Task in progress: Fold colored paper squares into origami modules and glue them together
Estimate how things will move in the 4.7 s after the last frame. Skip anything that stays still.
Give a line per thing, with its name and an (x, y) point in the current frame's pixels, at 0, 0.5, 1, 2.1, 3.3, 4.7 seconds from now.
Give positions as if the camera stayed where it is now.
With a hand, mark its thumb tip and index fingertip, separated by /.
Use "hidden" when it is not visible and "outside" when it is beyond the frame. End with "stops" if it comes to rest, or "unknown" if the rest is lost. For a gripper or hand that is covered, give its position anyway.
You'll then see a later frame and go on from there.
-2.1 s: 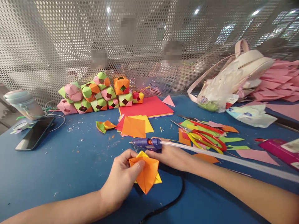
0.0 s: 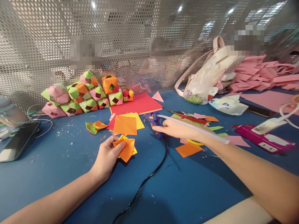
orange and yellow origami module: (126, 148) (136, 159) (138, 157) (139, 160) (138, 154) (140, 164)
left hand: (127, 140)/(123, 144) (138, 149)/(136, 152) (132, 147)/(133, 151) (136, 150)/(137, 150) (135, 148)/(133, 153) (137, 151)/(138, 158)
right hand: (156, 129)/(172, 135) (134, 148)/(135, 148) (136, 149)/(137, 147) (138, 149)/(137, 145) (139, 147)/(137, 147) (139, 149)/(139, 153)

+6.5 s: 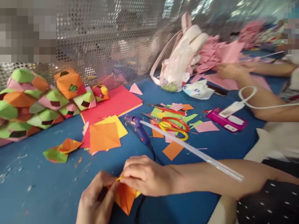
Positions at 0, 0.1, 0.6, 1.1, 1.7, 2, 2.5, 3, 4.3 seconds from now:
blue hot glue gun: (137, 124) (137, 124) (137, 124) (136, 124) (130, 174) (133, 179) (132, 175) (132, 177) (142, 133)
orange and yellow origami module: (126, 195) (125, 190) (115, 182) (109, 180) (108, 180) (109, 181) (110, 178) stops
left hand: (118, 182)/(116, 191) (116, 180)/(116, 190) (107, 175)/(108, 180) (102, 172)/(103, 177) (101, 170)/(101, 175) (101, 172)/(102, 178) (103, 171)/(103, 177) (103, 170)/(103, 176) (100, 170)/(99, 175)
right hand: (122, 181)/(123, 183) (121, 178)/(123, 183) (136, 162)/(134, 166) (132, 133)/(134, 131) (132, 179)/(133, 177) (137, 176)/(136, 180) (139, 175)/(139, 178) (137, 177)/(141, 179) (149, 147)/(166, 147)

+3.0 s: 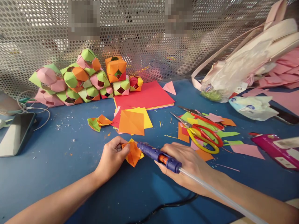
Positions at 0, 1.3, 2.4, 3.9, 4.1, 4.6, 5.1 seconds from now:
blue hot glue gun: (160, 156) (173, 127) stops
orange and yellow origami module: (133, 153) (133, 151) (141, 164) (144, 168) (142, 162) (138, 149) (140, 161)
left hand: (129, 145)/(128, 149) (129, 143)/(126, 147) (135, 151)/(135, 159) (137, 157)/(138, 162) (138, 163)/(139, 166) (133, 147)/(129, 152) (138, 151)/(143, 150)
right hand: (161, 159)/(165, 162) (174, 141)/(191, 148) (145, 153)/(144, 157) (146, 154)/(144, 153) (147, 162)/(143, 169) (144, 144)/(147, 146) (142, 150)/(146, 154)

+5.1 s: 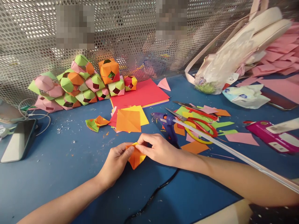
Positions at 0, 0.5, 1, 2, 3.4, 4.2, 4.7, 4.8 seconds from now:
blue hot glue gun: (168, 122) (168, 122) (167, 121) (153, 152) (169, 134) (170, 125) stops
orange and yellow origami module: (136, 156) (132, 153) (129, 146) (130, 150) (127, 147) (132, 153) (134, 159) (135, 159)
left hand: (134, 147)/(140, 146) (132, 146)/(136, 146) (127, 140)/(130, 142) (128, 143)/(132, 148) (125, 139)/(128, 142) (130, 145)/(132, 151) (132, 148)/(132, 150) (131, 147)/(132, 152)
right hand: (138, 146)/(141, 149) (138, 148)/(137, 144) (167, 131)/(171, 128) (158, 153)/(160, 156) (166, 141)/(167, 145) (153, 157)/(157, 158) (140, 149)/(140, 152) (141, 148)/(139, 152)

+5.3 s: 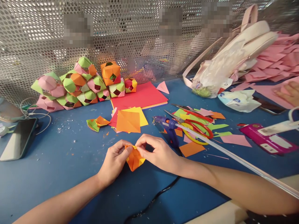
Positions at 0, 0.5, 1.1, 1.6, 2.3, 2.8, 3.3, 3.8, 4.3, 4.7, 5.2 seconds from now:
orange and yellow origami module: (135, 158) (135, 161) (136, 158) (130, 148) (135, 154) (124, 141) (94, 114) (97, 113) stops
left hand: (132, 147)/(135, 150) (134, 150)/(137, 155) (132, 150)/(131, 154) (127, 145)/(124, 147) (132, 149)/(126, 154) (120, 137)/(116, 140) (87, 109)/(87, 109) (102, 116)/(101, 110) (122, 131)/(122, 129) (123, 132)/(123, 132) (115, 128)/(117, 128)
right hand: (140, 147)/(140, 149) (141, 149)/(140, 152) (138, 146)/(136, 144) (143, 135)/(151, 149) (138, 146)/(144, 154) (136, 146)/(134, 148) (134, 152)/(133, 153) (134, 154)/(131, 153) stops

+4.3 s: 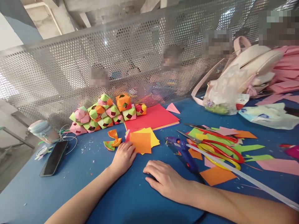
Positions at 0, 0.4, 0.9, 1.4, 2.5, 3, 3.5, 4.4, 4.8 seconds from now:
orange paper square: (141, 142) (141, 142) (141, 139) (146, 156) (147, 180) (150, 179) (153, 176) (153, 181) (152, 182)
left hand: (136, 151)/(137, 150) (138, 152)/(137, 153) (130, 148)/(132, 148) (135, 160)/(132, 160) (133, 166)/(137, 168) (146, 177)/(144, 170) (138, 169)/(143, 166) (138, 169)/(140, 171) (138, 170)/(139, 173)
right hand: (149, 177)/(147, 176) (150, 178)/(148, 177) (150, 178)/(147, 177) (155, 154)/(152, 148) (160, 178)/(154, 182) (162, 179)/(156, 179) (160, 168)/(170, 175) (162, 177)/(156, 179) (161, 184)/(157, 185)

